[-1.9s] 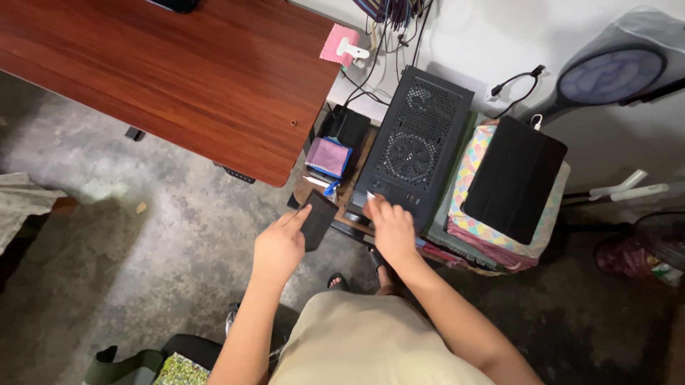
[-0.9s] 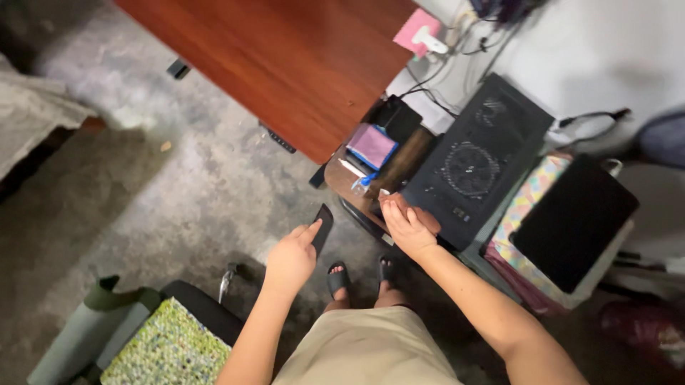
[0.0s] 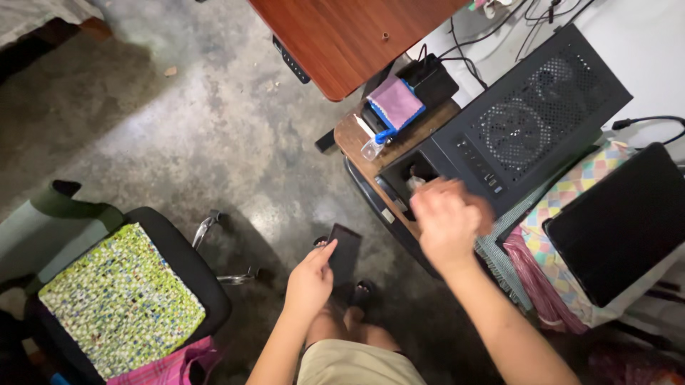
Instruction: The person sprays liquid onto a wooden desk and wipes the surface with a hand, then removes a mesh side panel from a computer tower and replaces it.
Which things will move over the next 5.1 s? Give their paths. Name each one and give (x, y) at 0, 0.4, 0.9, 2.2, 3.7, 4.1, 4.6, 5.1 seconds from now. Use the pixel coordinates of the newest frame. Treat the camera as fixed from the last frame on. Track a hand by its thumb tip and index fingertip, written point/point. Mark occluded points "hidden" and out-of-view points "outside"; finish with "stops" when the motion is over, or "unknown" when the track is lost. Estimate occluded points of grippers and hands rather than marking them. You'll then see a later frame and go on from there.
black mesh dust filter panel: (342, 253) (346, 258) (379, 261) (406, 300) (397, 318) (400, 323) (324, 253) (341, 145)
brown cleaning cloth: (455, 203) (407, 206) (370, 289) (422, 307) (436, 276) (430, 281) (476, 226) (442, 145)
left hand: (325, 263)/(334, 239) (338, 277)/(343, 256) (362, 279)/(366, 265) (398, 305)/(417, 265) (384, 334)/(393, 286) (386, 343)/(396, 282) (320, 272)/(320, 220) (321, 159)/(342, 117)
right hand: (423, 215)/(417, 200) (396, 219)/(396, 206) (373, 299)/(360, 286) (423, 283)/(415, 265) (442, 293)/(425, 274) (413, 287)/(403, 271) (481, 229)/(485, 225) (421, 167)/(430, 136)

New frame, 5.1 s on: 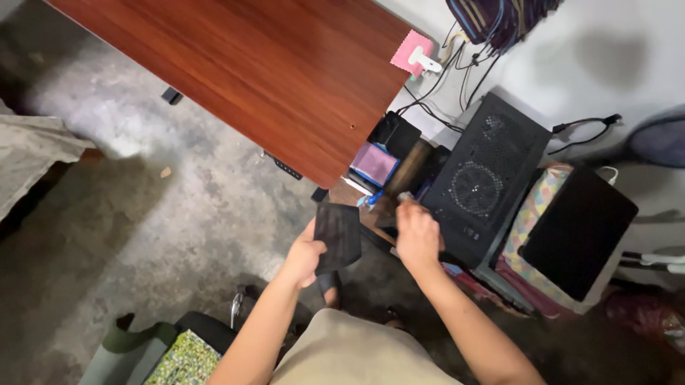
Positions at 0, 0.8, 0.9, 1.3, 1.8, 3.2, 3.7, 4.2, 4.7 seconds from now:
black mesh dust filter panel: (337, 236) (326, 171) (323, 169) (322, 162) (310, 168) (313, 151) (352, 165) (380, 152) (386, 131)
brown cleaning cloth: (412, 210) (400, 169) (428, 124) (385, 176) (374, 208) (359, 208) (387, 182) (442, 170) (534, 136)
left hand: (325, 253)/(331, 213) (315, 193)/(314, 161) (314, 193)/(310, 162) (314, 194)/(312, 160) (295, 195)/(297, 173) (302, 187)/(306, 167) (340, 188)/(343, 169) (363, 171)/(365, 153) (360, 152)/(365, 135)
right hand: (402, 230)/(401, 205) (398, 172)/(403, 169) (423, 131)/(428, 131) (389, 182)/(392, 183) (383, 206)/(378, 211) (365, 210)/(358, 218) (409, 188)/(384, 186) (462, 189)/(436, 170) (527, 155)/(531, 129)

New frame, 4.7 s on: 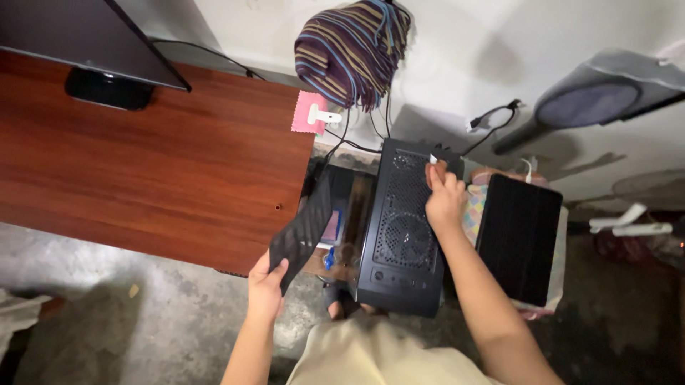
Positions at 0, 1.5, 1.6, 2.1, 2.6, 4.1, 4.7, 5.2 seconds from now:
black mesh dust filter panel: (303, 231) (408, 211) (409, 211) (418, 220) (420, 212) (416, 213) (418, 207) (420, 219)
brown cleaning cloth: (435, 174) (501, 256) (498, 256) (460, 239) (462, 236) (453, 234) (429, 222) (414, 143)
left hand: (286, 262)/(286, 243) (402, 255)/(409, 258) (403, 259)/(406, 264) (406, 260)/(410, 256) (411, 254)/(412, 252) (436, 292)/(435, 282) (437, 261)/(411, 228) (435, 263)/(395, 232)
right hand: (436, 192)/(429, 169) (508, 262)/(499, 248) (505, 262)/(495, 247) (460, 230)/(454, 204) (462, 225)/(445, 212) (458, 227)/(451, 208) (444, 234)/(422, 224) (419, 150)/(407, 135)

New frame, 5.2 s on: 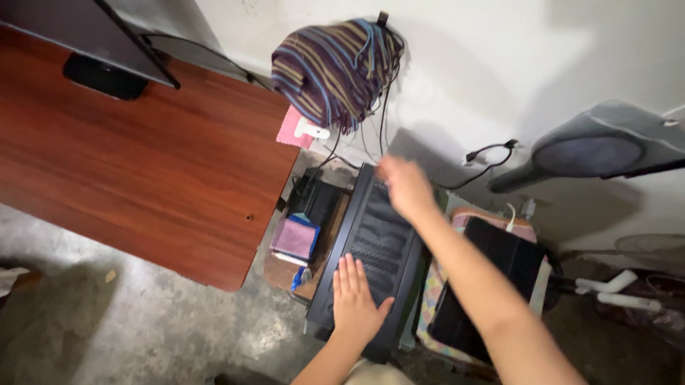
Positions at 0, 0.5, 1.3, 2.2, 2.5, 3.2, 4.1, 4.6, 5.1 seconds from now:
brown cleaning cloth: (385, 171) (440, 202) (419, 174) (398, 191) (393, 185) (419, 188) (433, 184) (425, 190) (422, 188)
left hand: (390, 300)/(354, 261) (427, 220)/(405, 191) (445, 190)/(410, 180) (413, 173)/(389, 155) stops
right hand: (389, 180)/(379, 163) (449, 212)/(436, 200) (416, 170)/(406, 158) (385, 188)/(384, 191) (383, 187)/(379, 185) (425, 189)/(420, 191) (432, 188)/(429, 191) (424, 198)/(416, 191) (428, 195)/(422, 186)

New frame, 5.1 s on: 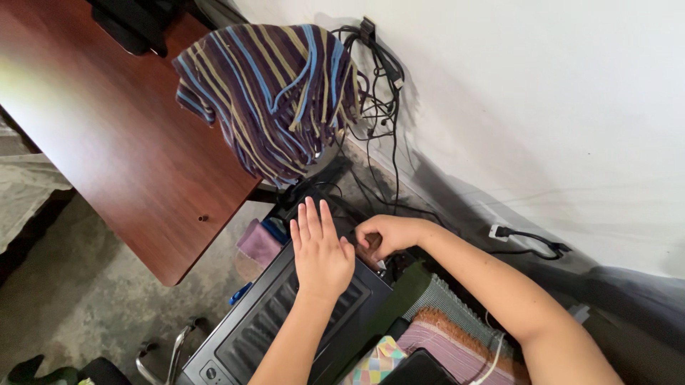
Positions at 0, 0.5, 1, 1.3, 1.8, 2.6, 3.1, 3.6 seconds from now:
brown cleaning cloth: (371, 250) (376, 247) (349, 233) (360, 206) (414, 232) outside (98, 378) (136, 282)
left hand: (343, 239)/(319, 201) (342, 239)/(319, 202) (340, 241)/(317, 203) (342, 243)/(320, 205) (339, 243)/(316, 206) outside outside/(89, 361) (120, 290)/(125, 262)
right hand: (374, 261)/(373, 247) (375, 260)/(372, 245) (338, 220)/(335, 214) (362, 202)/(359, 197) (414, 214)/(405, 205) outside (105, 375)/(114, 362) (136, 279)/(135, 254)

